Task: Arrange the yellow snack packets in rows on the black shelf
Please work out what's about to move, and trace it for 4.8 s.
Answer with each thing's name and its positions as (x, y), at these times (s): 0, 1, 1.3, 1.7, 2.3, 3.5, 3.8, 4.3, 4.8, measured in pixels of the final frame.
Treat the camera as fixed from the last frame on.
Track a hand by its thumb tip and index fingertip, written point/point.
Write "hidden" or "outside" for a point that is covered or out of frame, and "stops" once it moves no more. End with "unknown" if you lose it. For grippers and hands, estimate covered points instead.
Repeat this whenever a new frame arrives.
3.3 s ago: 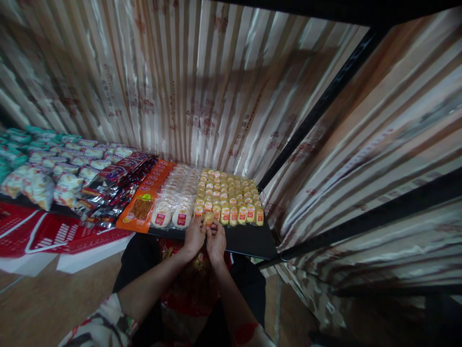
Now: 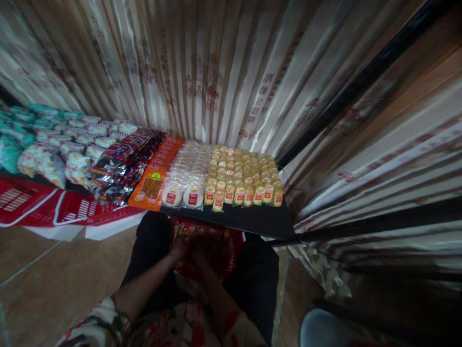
yellow snack packet with red label: hidden (207, 249) (210, 256) (221, 249) (231, 228) (233, 208) (232, 205) stops
left hand: (188, 243)/(191, 239) (203, 245)/(209, 238) (210, 249)/(215, 244) (218, 242)/(218, 235) (227, 231)/(225, 226) (225, 217)/(230, 208) (224, 215)/(230, 206) (219, 224)/(227, 217) (218, 220)/(224, 209)

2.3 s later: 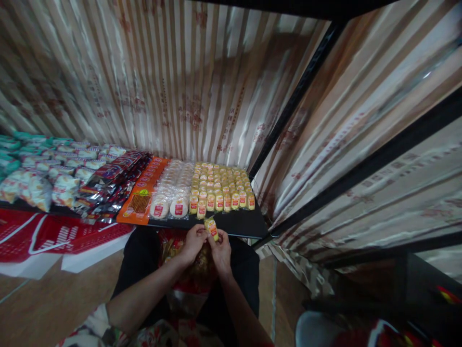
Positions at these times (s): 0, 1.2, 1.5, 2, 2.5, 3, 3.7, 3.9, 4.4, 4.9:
yellow snack packet with red label: (212, 229) (213, 213) (212, 211) (213, 210) (212, 209) stops
left hand: (209, 233)/(208, 229) (207, 222)/(211, 214) (206, 220)/(211, 212) (202, 229)/(209, 222) (202, 225)/(207, 216) (202, 220)/(208, 214) (205, 213)/(209, 211) (204, 214)/(210, 211) (204, 217)/(209, 216) (200, 227)/(205, 227)
right hand: (209, 234)/(214, 231) (214, 217)/(216, 216) (213, 215)/(215, 215) (214, 214)/(216, 213) (214, 213)/(215, 212) (213, 212)/(214, 212) (213, 211)/(214, 212) (212, 211)/(214, 212) (213, 212)/(215, 212) (213, 220)/(213, 219)

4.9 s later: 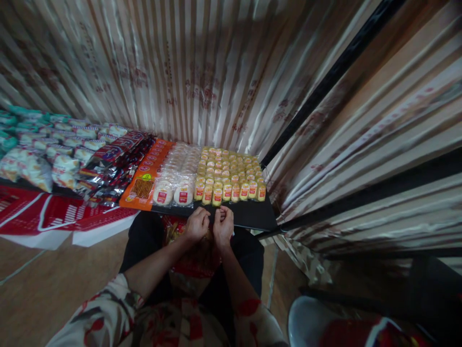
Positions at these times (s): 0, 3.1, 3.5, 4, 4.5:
yellow snack packet with red label: hidden (205, 239) (216, 240) (222, 237) (222, 234)
left hand: (205, 217)/(211, 217) (194, 243)/(202, 240) (203, 242)/(212, 236) (209, 236)/(217, 229) (213, 227)/(219, 223)

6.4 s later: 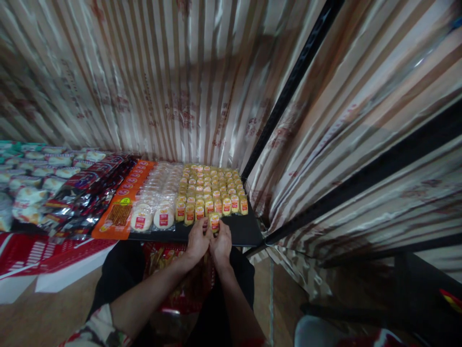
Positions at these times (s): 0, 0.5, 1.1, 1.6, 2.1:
left hand: (209, 227)/(211, 220) (204, 227)/(209, 222) (203, 229)/(209, 222) (203, 228)/(210, 222) (200, 233)/(207, 227)

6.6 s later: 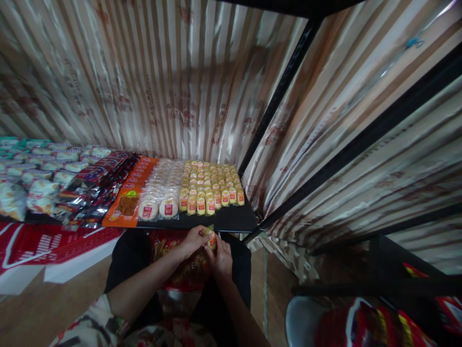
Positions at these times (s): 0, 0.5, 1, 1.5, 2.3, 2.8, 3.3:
yellow snack packet with red label: (211, 237) (221, 224) (224, 216) (222, 209) (221, 205) stops
left hand: (214, 236)/(211, 234) (220, 223)/(220, 220) (217, 220)/(220, 217) (215, 218)/(219, 214) (212, 216)/(214, 208) (211, 215)/(209, 199) (212, 216)/(214, 202)
right hand: (209, 244)/(214, 235) (219, 230)/(224, 222) (222, 221)/(226, 215) (220, 211)/(224, 208) (220, 210)/(224, 204) stops

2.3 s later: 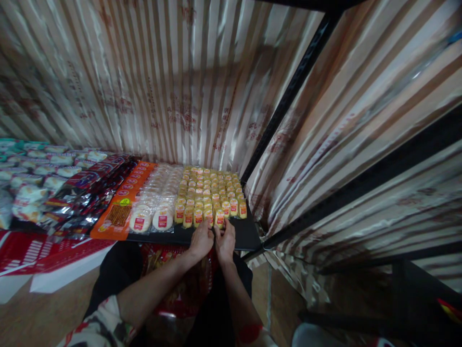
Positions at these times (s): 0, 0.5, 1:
left hand: (209, 231)/(212, 221) (208, 230)/(206, 211) (209, 231)/(212, 215)

